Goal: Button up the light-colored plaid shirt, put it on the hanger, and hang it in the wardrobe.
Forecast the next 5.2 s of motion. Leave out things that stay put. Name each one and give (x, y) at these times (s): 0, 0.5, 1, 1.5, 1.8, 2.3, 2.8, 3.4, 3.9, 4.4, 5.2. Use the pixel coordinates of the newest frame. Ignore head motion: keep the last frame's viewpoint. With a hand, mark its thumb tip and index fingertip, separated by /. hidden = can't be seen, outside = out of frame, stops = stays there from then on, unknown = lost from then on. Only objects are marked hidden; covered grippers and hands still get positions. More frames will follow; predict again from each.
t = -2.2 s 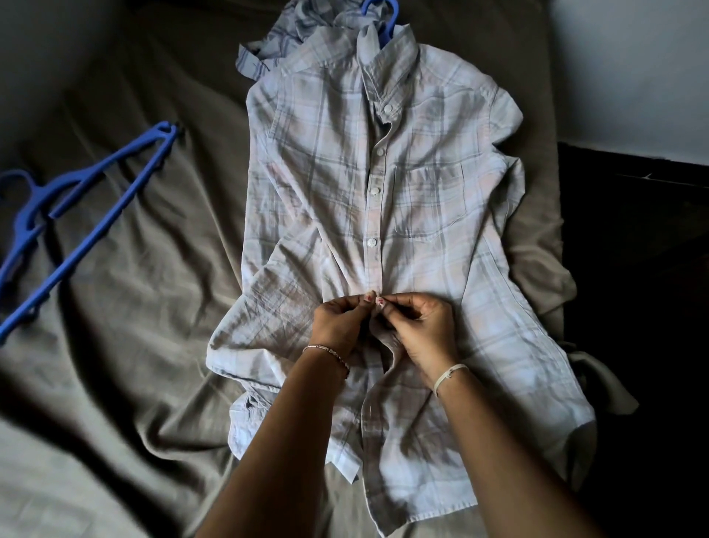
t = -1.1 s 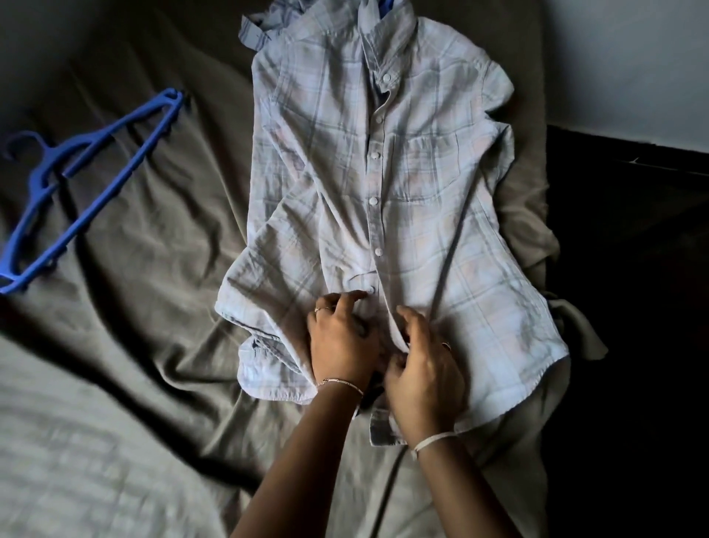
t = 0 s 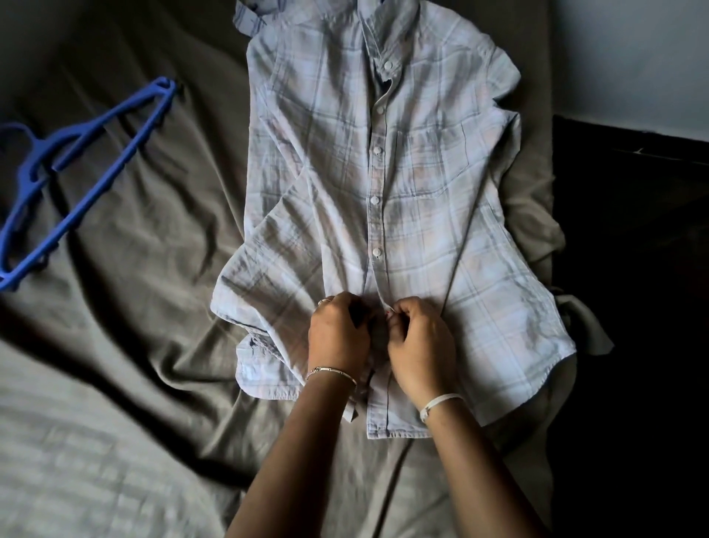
left hand: (360, 315)/(361, 303) (375, 322)/(378, 321) (375, 321)/(376, 318) (375, 314)/(378, 323) (369, 315)/(374, 320) (367, 321)/(372, 317) (379, 315)/(377, 317) (373, 318)/(380, 321) (371, 303)/(374, 321) (376, 314)/(376, 318) (354, 357)/(352, 342)
right hand: (395, 314)/(394, 314) (390, 320)/(387, 311) (387, 315)/(384, 318) (377, 329)/(379, 323) (377, 326)/(379, 320) (379, 319)/(381, 318) (381, 317)/(381, 320) (383, 314)/(381, 314) (369, 322)/(372, 317) (375, 323)/(377, 312) (374, 367)/(392, 353)

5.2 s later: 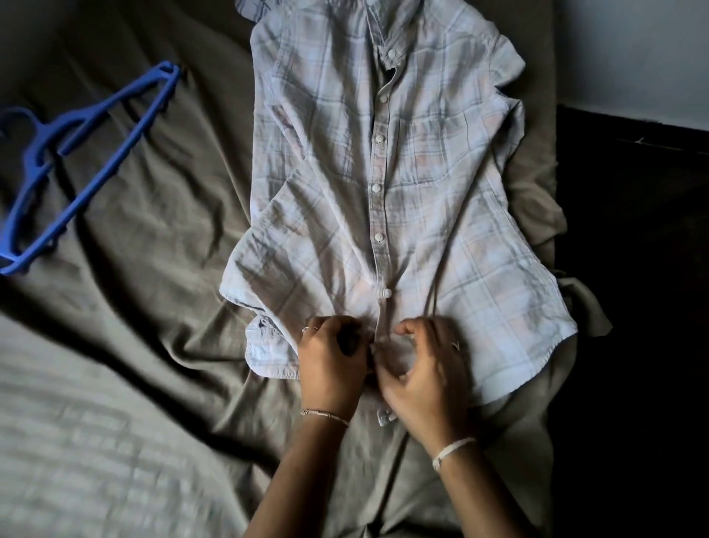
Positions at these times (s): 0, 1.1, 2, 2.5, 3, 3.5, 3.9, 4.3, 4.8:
left hand: (360, 337)/(358, 323) (351, 376)/(346, 366) (365, 362)/(367, 350) (375, 362)/(373, 362) (374, 368)/(377, 364) (372, 374)/(377, 373) (373, 372)/(375, 375) (369, 369)/(363, 369) (370, 367)/(364, 356)
right hand: (381, 346)/(398, 333) (416, 378)/(413, 373) (392, 377)/(388, 367) (390, 373)/(384, 364) (389, 371)/(388, 365) (391, 367)/(384, 378) (378, 376)/(382, 374) (376, 379)/(379, 376) (384, 369)/(385, 367)

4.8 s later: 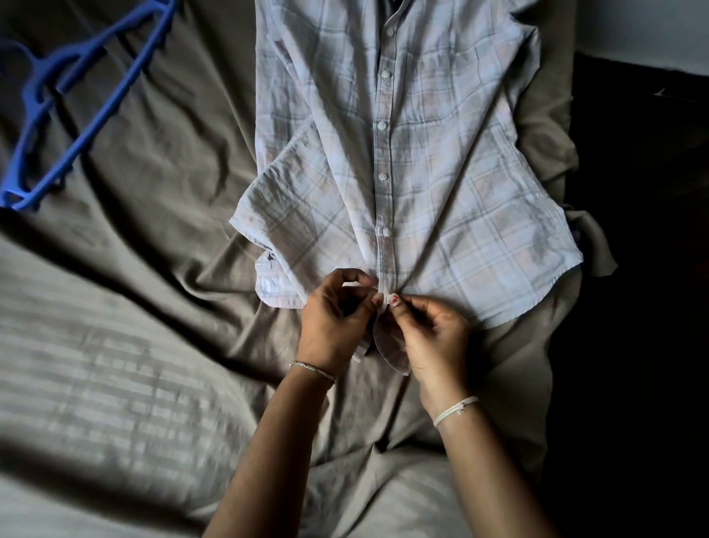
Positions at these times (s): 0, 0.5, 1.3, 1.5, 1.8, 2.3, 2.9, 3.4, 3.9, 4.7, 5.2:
light plaid shirt: (388, 146) (387, 148) (389, 148) (386, 154) (386, 154) (386, 154) (373, 148) (402, 129) hidden hidden hidden
left hand: (376, 297)/(371, 285) (370, 314)/(369, 296) (380, 342)/(379, 337) (381, 274)/(359, 299) (379, 163)/(380, 150) (387, 72)/(365, 40) (392, 70)/(364, 56) outside unknown
right hand: (390, 300)/(391, 297) (380, 303)/(383, 303) (383, 373)/(390, 367) (385, 318)/(390, 313) (390, 227)/(396, 184) (435, 24)/outside outside outside unknown

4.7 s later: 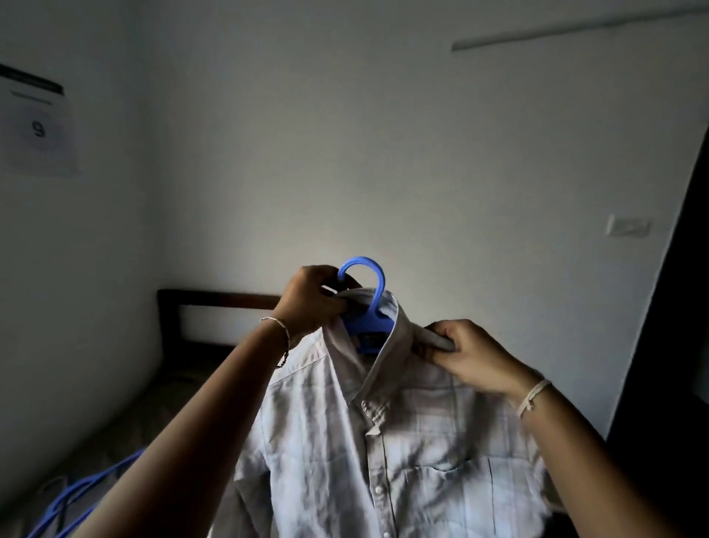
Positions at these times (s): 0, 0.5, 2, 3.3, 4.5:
light plaid shirt: (388, 460) (567, 509) (687, 522) outside hidden
blue plastic hanger: (370, 321) (556, 330) outside outside hidden
left hand: (346, 305)/(355, 291) (502, 325)/(534, 305) (699, 246)/(668, 245) outside outside
right hand: (411, 345)/(422, 352) (580, 355)/(586, 374) (698, 348)/(706, 337) outside unknown

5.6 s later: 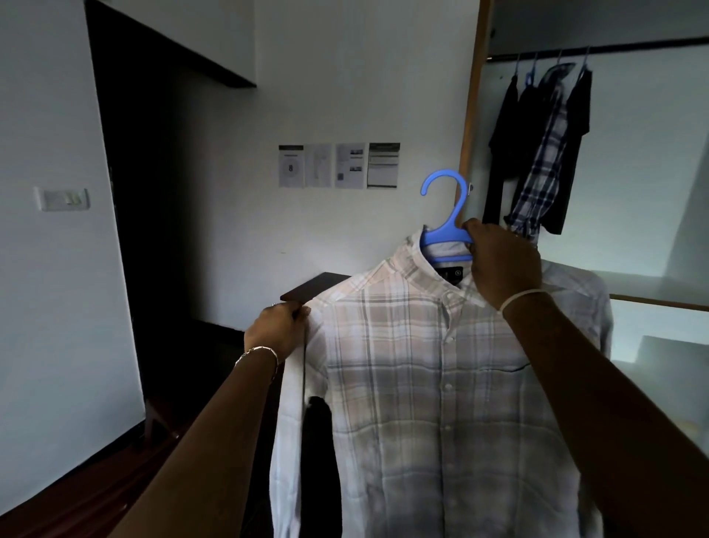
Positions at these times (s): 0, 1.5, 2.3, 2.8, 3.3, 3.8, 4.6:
light plaid shirt: (443, 405) (561, 315) (650, 277) (667, 269) (651, 242) (628, 216) (652, 189)
blue plastic hanger: (448, 234) (562, 226) (656, 198) (659, 194) (651, 173) (614, 145) (632, 117)
left hand: (305, 309)/(300, 317) (528, 232)/(526, 233) (630, 231)/(629, 186) (679, 201)/(652, 187) (663, 177)/(650, 177) (638, 152)/(619, 150) (648, 126)/(632, 124)
right hand: (479, 245)/(466, 224) (593, 233)/(591, 234) (681, 200)/(688, 215) (682, 196)/(686, 205) (649, 190)/(668, 184) (682, 166)/(689, 173) (702, 125)/(700, 130)

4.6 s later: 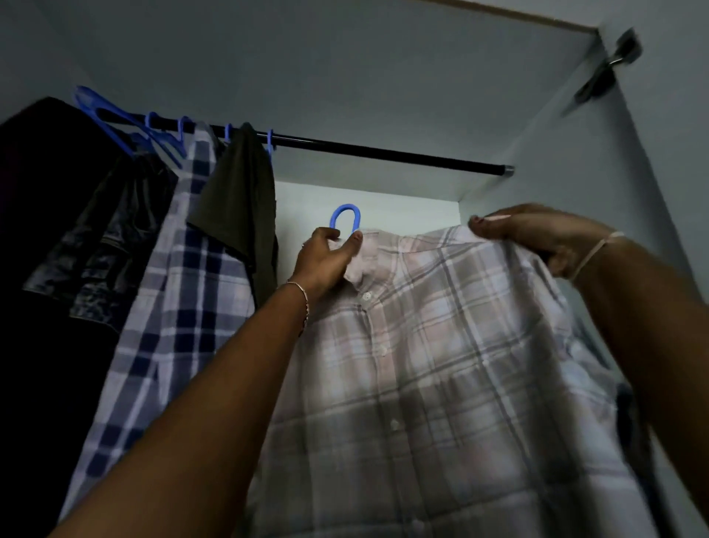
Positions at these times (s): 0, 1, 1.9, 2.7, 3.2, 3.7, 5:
light plaid shirt: (415, 405) (364, 353) (313, 293) (306, 316) (305, 379) (311, 338) hidden
blue plastic hanger: (350, 235) (350, 192) (305, 139) (305, 147) (305, 147) (305, 147) hidden
left hand: (364, 232)/(341, 234) (307, 291)/(293, 288) (308, 208)/(302, 207) (292, 239)/(291, 249) (264, 289)/(249, 288) unknown
right hand: (466, 225)/(466, 238) (405, 199)/(402, 203) (321, 151)/(320, 149) (294, 211)/(320, 194) (291, 268)/(324, 225) unknown

